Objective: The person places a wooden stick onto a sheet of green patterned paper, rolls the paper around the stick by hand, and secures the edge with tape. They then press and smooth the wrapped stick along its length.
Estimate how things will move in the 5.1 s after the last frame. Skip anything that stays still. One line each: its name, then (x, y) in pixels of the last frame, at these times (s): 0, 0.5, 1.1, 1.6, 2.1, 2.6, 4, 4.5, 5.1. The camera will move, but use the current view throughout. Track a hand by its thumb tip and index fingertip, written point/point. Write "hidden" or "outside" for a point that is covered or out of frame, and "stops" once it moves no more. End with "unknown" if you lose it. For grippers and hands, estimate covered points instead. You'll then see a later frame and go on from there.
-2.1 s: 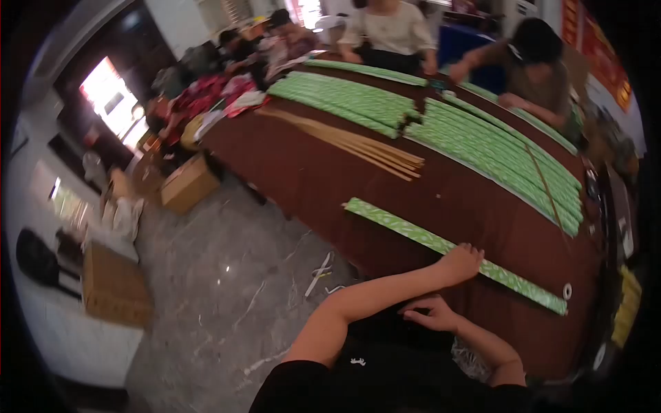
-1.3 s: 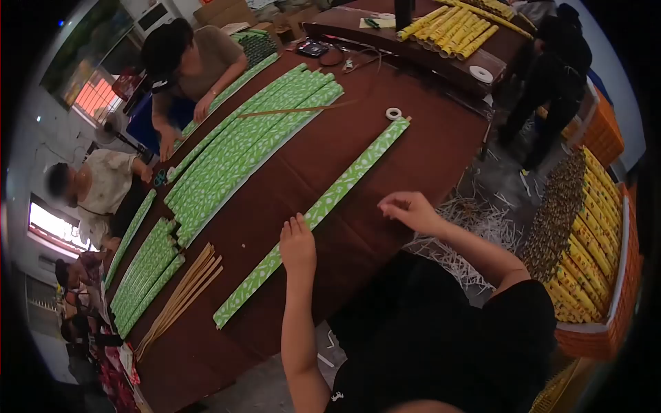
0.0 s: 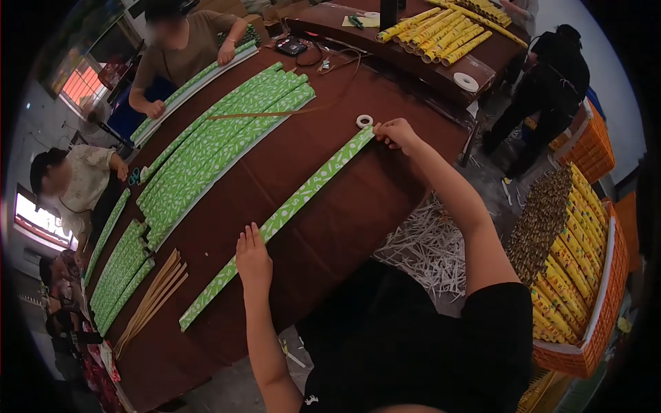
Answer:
green leaf-patterned paper roll with a wooden stick inside: (277, 221) (269, 228) (261, 236) (251, 245) (250, 244) (251, 244) (249, 247) (249, 245) (256, 242)
left hand: (254, 248)/(252, 223) (255, 244)/(253, 224) (259, 243)/(252, 226) (262, 241)/(253, 227) (262, 240)/(250, 226) (265, 238)/(253, 226) (260, 241)/(250, 231) (261, 240)/(251, 228) (235, 277)/(229, 261)
right hand: (374, 129)/(376, 136) (371, 129)/(374, 136) (373, 124)/(378, 116) (290, 217)/(267, 211) (292, 210)/(269, 211) (295, 209)/(271, 210) (292, 212)/(266, 218) (277, 227)/(256, 226) (284, 224)/(260, 224)

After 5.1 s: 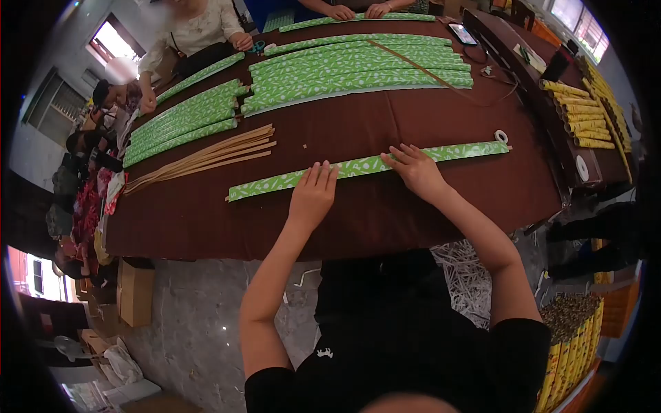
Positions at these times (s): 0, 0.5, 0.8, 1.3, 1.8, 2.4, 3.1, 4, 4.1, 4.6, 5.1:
green leaf-patterned paper roll with a wooden stick inside: (370, 165) (370, 165) (362, 166) (363, 165) (364, 165) (378, 162) (381, 160) (361, 156) (357, 157) (362, 153) (371, 144)
left hand: (327, 183)/(333, 165) (261, 195)/(261, 177) (234, 203)/(233, 185) (226, 195)/(220, 196) (231, 197)/(213, 197) (225, 194)/(200, 176) (390, 177)/(384, 145) (346, 167)/(355, 148) (344, 166)/(352, 146) (342, 161)/(350, 143) (350, 150)/(357, 136)
right hand: (401, 168)/(384, 153) (401, 167)/(384, 154) (400, 166)/(383, 153) (400, 165)/(384, 153) (398, 165)/(384, 152) (397, 166)/(383, 153) (400, 170)/(383, 155) (380, 168)/(363, 151) (378, 167)/(361, 150) (376, 161)/(359, 147) (377, 152)/(364, 138)

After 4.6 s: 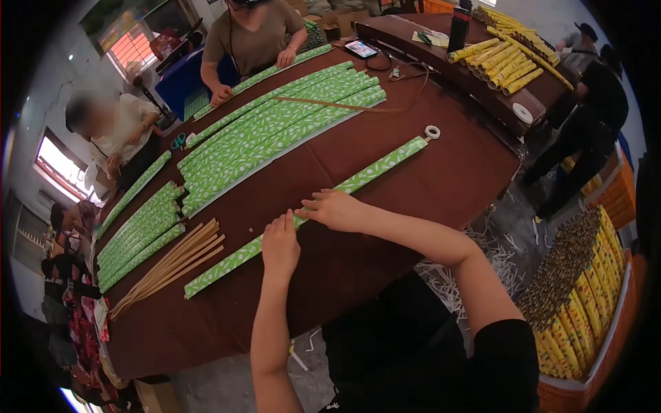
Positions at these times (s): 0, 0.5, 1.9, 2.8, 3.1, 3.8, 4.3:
green leaf-patterned paper roll with a wooden stick inside: (304, 216) (309, 203) (287, 214) (279, 216) (290, 213) (304, 206) (317, 195)
left hand: (288, 232)/(289, 211) (292, 217)/(293, 202) (299, 228)/(289, 202) outside/(379, 405) outside/(378, 405) (301, 215)/(292, 188) (304, 213)/(303, 190)
right hand: (320, 217)/(299, 211) (318, 207)/(300, 200) (322, 201)/(297, 200) (317, 193)/(293, 201) (322, 196)/(296, 199) (323, 209)/(300, 203) (319, 216)/(304, 206)

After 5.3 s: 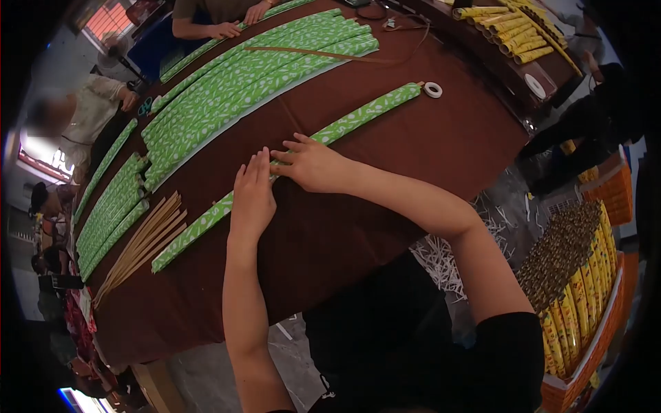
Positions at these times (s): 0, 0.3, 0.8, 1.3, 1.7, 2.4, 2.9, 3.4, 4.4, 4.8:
left hand: (264, 179)/(265, 149) (272, 179)/(265, 151) (260, 161)/(259, 152) (267, 160)/(255, 151) (272, 163)/(256, 148) (278, 163)/(254, 144) (268, 157)/(252, 141) (272, 160)/(255, 145) (297, 142)/(283, 131) (296, 142)/(282, 130)
right hand: (294, 175)/(272, 165) (292, 175)/(269, 166) (289, 184)/(269, 168) (298, 180)/(274, 155) (299, 189)/(274, 155) unknown

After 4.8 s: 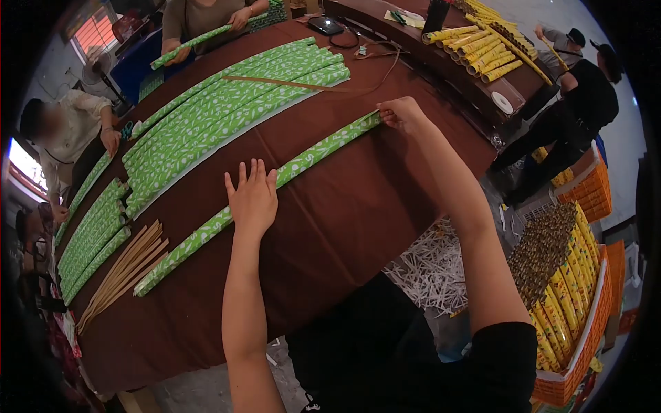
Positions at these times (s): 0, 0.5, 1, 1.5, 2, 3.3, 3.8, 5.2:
left hand: (272, 173)/(258, 162) (272, 175)/(257, 162) (273, 177)/(256, 161) (270, 176)/(255, 160) (271, 176)/(257, 163) (265, 174)/(252, 163) (250, 171)/(246, 166) (249, 190)/(239, 176)
right hand: (376, 103)/(380, 108) (381, 110)/(382, 116) (380, 113)/(384, 120) (380, 114)/(388, 124) (338, 144)/(328, 116) (293, 181)/(267, 166) (296, 183)/(270, 181) (283, 192)/(257, 185)

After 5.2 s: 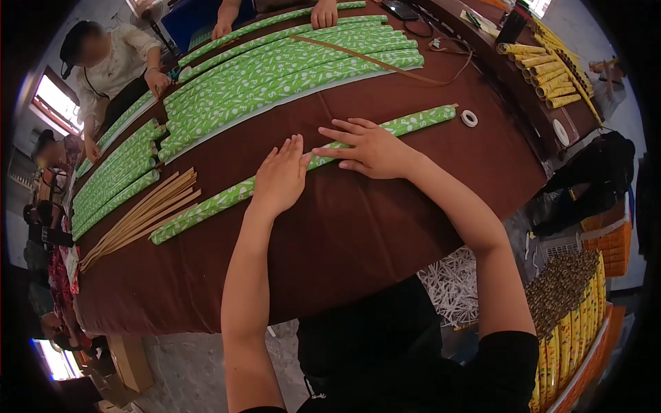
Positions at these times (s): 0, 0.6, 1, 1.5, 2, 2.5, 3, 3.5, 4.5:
green leaf-patterned paper roll with a wooden stick inside: (302, 164) (301, 164) (302, 164) (302, 164) (304, 164) (303, 164) (303, 165) (300, 165) (351, 253)
left hand: (306, 155)/(296, 138) (305, 154)/(295, 137) (305, 155)/(296, 138) (306, 154)/(296, 138) (310, 157)/(297, 139) (312, 175)/(298, 138) (309, 172)/(299, 138) (306, 171)/(299, 139) (336, 267)/(328, 239)
right hand: (342, 165)/(317, 152) (339, 167)/(314, 155) (339, 169)/(314, 161) (343, 159)/(322, 129) (341, 140)/(329, 111) (332, 141)/(332, 110) (315, 159)/(320, 122) (319, 161)/(324, 116) (410, 240)/(402, 211)

